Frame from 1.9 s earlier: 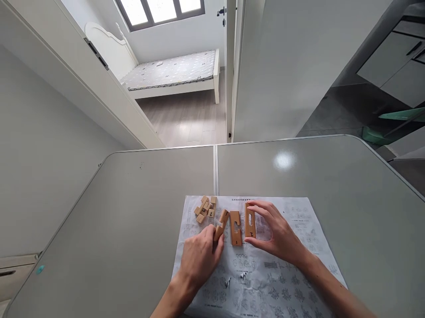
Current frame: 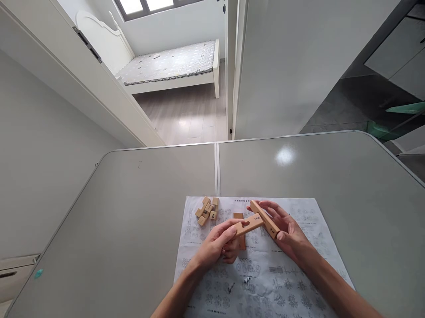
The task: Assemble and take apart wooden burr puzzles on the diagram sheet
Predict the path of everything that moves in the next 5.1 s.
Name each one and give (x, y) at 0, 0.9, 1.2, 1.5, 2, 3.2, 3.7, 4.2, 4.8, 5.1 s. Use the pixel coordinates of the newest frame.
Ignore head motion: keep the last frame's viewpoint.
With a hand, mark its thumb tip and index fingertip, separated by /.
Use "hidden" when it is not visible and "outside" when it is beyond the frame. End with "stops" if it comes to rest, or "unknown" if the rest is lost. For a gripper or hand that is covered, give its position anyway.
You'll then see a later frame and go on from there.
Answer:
flat slotted wooden piece marked 1: (247, 225) (247, 225) (247, 225) (247, 225) (248, 228) (250, 229) (251, 230) (255, 231) (254, 231) (243, 219)
flat slotted wooden piece marked 2: (264, 220) (264, 220) (264, 219) (263, 219) (258, 223) (255, 227) (254, 230) (247, 237) (247, 236) (238, 229)
left hand: (237, 228)/(246, 228) (237, 227)/(246, 225) (237, 227)/(246, 225) (239, 228)/(247, 226) (241, 229)/(249, 226) (240, 230)/(238, 228) (241, 232)/(237, 232) (243, 233)/(240, 233) (242, 232)/(240, 233) (231, 226)/(236, 225)
right hand: (280, 235)/(258, 206) (276, 236)/(255, 206) (275, 235)/(255, 206) (276, 236)/(256, 207) (268, 242)/(252, 212) (263, 252)/(250, 211) (260, 258)/(249, 214) (254, 266)/(247, 214) (254, 267)/(247, 214) (246, 250)/(249, 212)

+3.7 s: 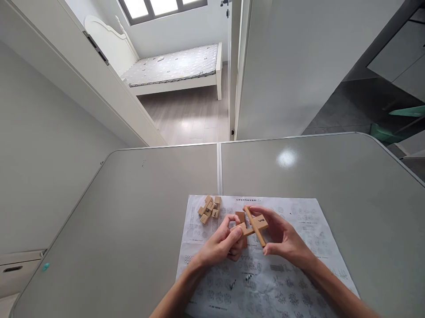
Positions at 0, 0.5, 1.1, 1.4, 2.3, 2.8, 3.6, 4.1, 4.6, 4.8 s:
flat slotted wooden piece marked 1: (252, 227) (256, 228) (255, 228) (245, 217) (247, 243) (230, 265) (231, 262) (239, 264) (248, 231) (249, 225)
flat slotted wooden piece marked 2: (255, 227) (248, 233) (248, 233) (239, 225) (237, 239) (234, 254) (235, 254) (239, 256) (235, 227) (241, 226)
flat notched wooden piece: (241, 224) hidden hidden hidden (258, 220) (258, 240) (256, 248) (250, 255) (240, 232) (244, 235)
left hand: (243, 229)/(239, 229) (244, 229)/(241, 230) (243, 229)/(241, 230) (233, 223)/(238, 222) (234, 225)/(234, 239) (242, 238)/(236, 260) (249, 245)/(237, 264) (250, 243)/(242, 265) (228, 218)/(232, 228) (231, 221)/(234, 228)
right hand: (261, 253)/(250, 212) (255, 261)/(248, 211) (255, 262)/(248, 212) (247, 247)/(251, 210) (269, 236)/(258, 208) (286, 275)/(249, 226) (278, 284)/(248, 230) (268, 284)/(247, 243) (264, 225)/(254, 214) (257, 229)/(254, 236)

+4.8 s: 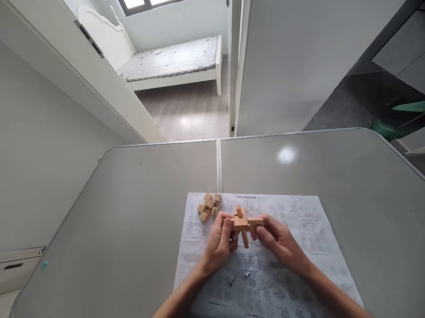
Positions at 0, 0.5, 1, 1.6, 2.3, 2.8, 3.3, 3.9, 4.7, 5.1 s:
flat slotted wooden piece marked 1: (248, 223) (252, 224) (250, 225) (251, 224) (250, 224) (250, 225) (248, 223) (248, 225) (247, 223) (272, 205)
flat slotted wooden piece marked 2: (241, 224) (248, 226) (244, 227) (244, 227) (243, 227) (243, 228) (244, 227) (248, 229) (256, 234) (271, 201)
flat notched wooden piece: (244, 234) (248, 235) (243, 218) (242, 216) (241, 218) (238, 219) (238, 220) (244, 225) (253, 223) (275, 203)
left hand: (230, 219)/(233, 226) (236, 232)/(240, 219) (250, 232)/(246, 225) (252, 241)/(235, 207) (247, 243)/(240, 210) (249, 251)/(239, 209) (252, 250)/(235, 207) (256, 251)/(241, 209) (256, 254)/(240, 205) (246, 233)/(243, 211)
right hand: (257, 227)/(254, 234) (258, 227)/(256, 240) (256, 229)/(255, 241) (257, 228)/(256, 240) (258, 229)/(255, 238) (257, 229)/(249, 234) (255, 227)/(247, 224) (262, 217)/(250, 218) (260, 220)/(244, 217) (283, 202)/(269, 207)

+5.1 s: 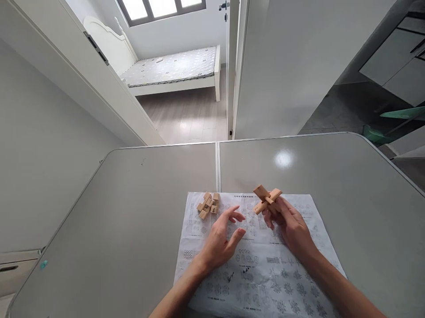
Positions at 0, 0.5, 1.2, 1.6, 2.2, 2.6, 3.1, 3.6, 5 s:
flat slotted wooden piece marked 1: (268, 202) (290, 192) (289, 193) (287, 193) (285, 194) (289, 195) stops
flat slotted wooden piece marked 2: (267, 198) (291, 195) (290, 196) stops
flat notched wooden piece: (270, 201) (292, 194) (291, 193) (288, 192) (283, 194) stops
pale notched wooden block: (207, 208) (207, 208) (207, 208) (207, 208) (207, 208) (209, 206) (212, 202) (239, 224) (244, 229)
pale notched wooden block: (215, 203) (215, 203) (215, 203) (215, 203) (215, 203) (215, 203) (219, 204) (246, 216) (254, 208)
pale wooden key block with round neck: (201, 207) (201, 207) (201, 207) (201, 207) (201, 207) (209, 208) (221, 210) (235, 211) (234, 208)
left hand: (244, 228)/(240, 208) (244, 231)/(245, 216) (247, 235)/(247, 221) (248, 236)/(248, 223) (248, 237)/(251, 229) (218, 215)/(217, 207) (210, 206)/(210, 195) (230, 221)/(233, 206) (243, 236)/(239, 225)
right hand: (277, 199)/(265, 205) (299, 192)/(288, 190) (298, 191)/(292, 188) (297, 191)/(294, 183) (300, 192)/(300, 182) (289, 210)/(283, 207) (259, 224)/(252, 223) (253, 224)/(247, 214) (258, 213)/(256, 206)

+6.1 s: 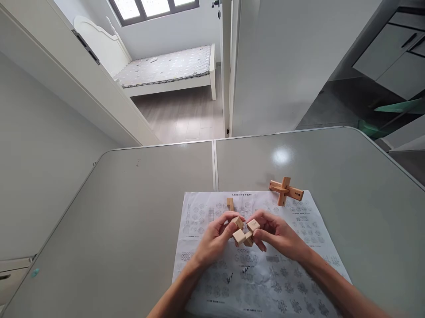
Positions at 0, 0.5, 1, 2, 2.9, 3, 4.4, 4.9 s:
pale notched wooden block: (242, 230) (248, 239) (247, 241) (251, 242) (254, 245) (253, 242) (222, 216) (223, 214)
pale notched wooden block: (246, 232) (246, 234) (247, 235) (250, 233) (252, 235) (246, 234) (222, 211) (221, 210)
pale wooden key block with round neck: (230, 205) (230, 205) (230, 205) (230, 205) (230, 205) (230, 205) (238, 218) (243, 214)
left hand: (238, 222)/(245, 223) (241, 224)/(244, 223) (238, 224)/(244, 221) (246, 230)/(247, 227) (248, 233)/(247, 232) (257, 249)/(249, 226) (225, 224)/(223, 206) (231, 223)/(219, 204)
right hand: (253, 232)/(249, 230) (254, 231)/(251, 232) (254, 231)/(251, 234) (253, 228)/(262, 235) (252, 229)/(262, 237) (252, 226)/(262, 234) (244, 227)/(236, 219) (250, 221)/(243, 219)

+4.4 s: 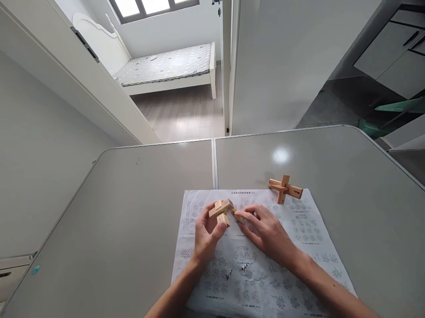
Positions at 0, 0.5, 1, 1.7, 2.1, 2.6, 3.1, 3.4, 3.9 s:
pale notched wooden block: (221, 214) (222, 212) (239, 224) (242, 226) (243, 228) (243, 233) (246, 239) (245, 230) (262, 197)
pale notched wooden block: (221, 208) (220, 208) (236, 217) (238, 219) (238, 223) (236, 224) (238, 236) (238, 228) (259, 193)
pale wooden key block with round neck: (237, 216) (242, 212) (250, 217) (247, 224) (247, 226) (246, 225) (250, 240) (250, 231) (264, 193)
left hand: (224, 222)/(222, 204) (230, 220)/(219, 202) (245, 235)/(234, 209) (247, 236)/(239, 208) (251, 240)/(243, 212) (252, 252)/(243, 216) (252, 258)/(249, 221) (251, 250)/(244, 211) (243, 228)/(240, 213)
right hand: (243, 225)/(236, 217) (249, 219)/(242, 216) (250, 217)/(249, 214) (250, 229)/(248, 224) (250, 231)/(247, 228) (250, 228)/(247, 233) (253, 229)/(260, 248) (253, 224)/(259, 245) (263, 198)/(259, 209)

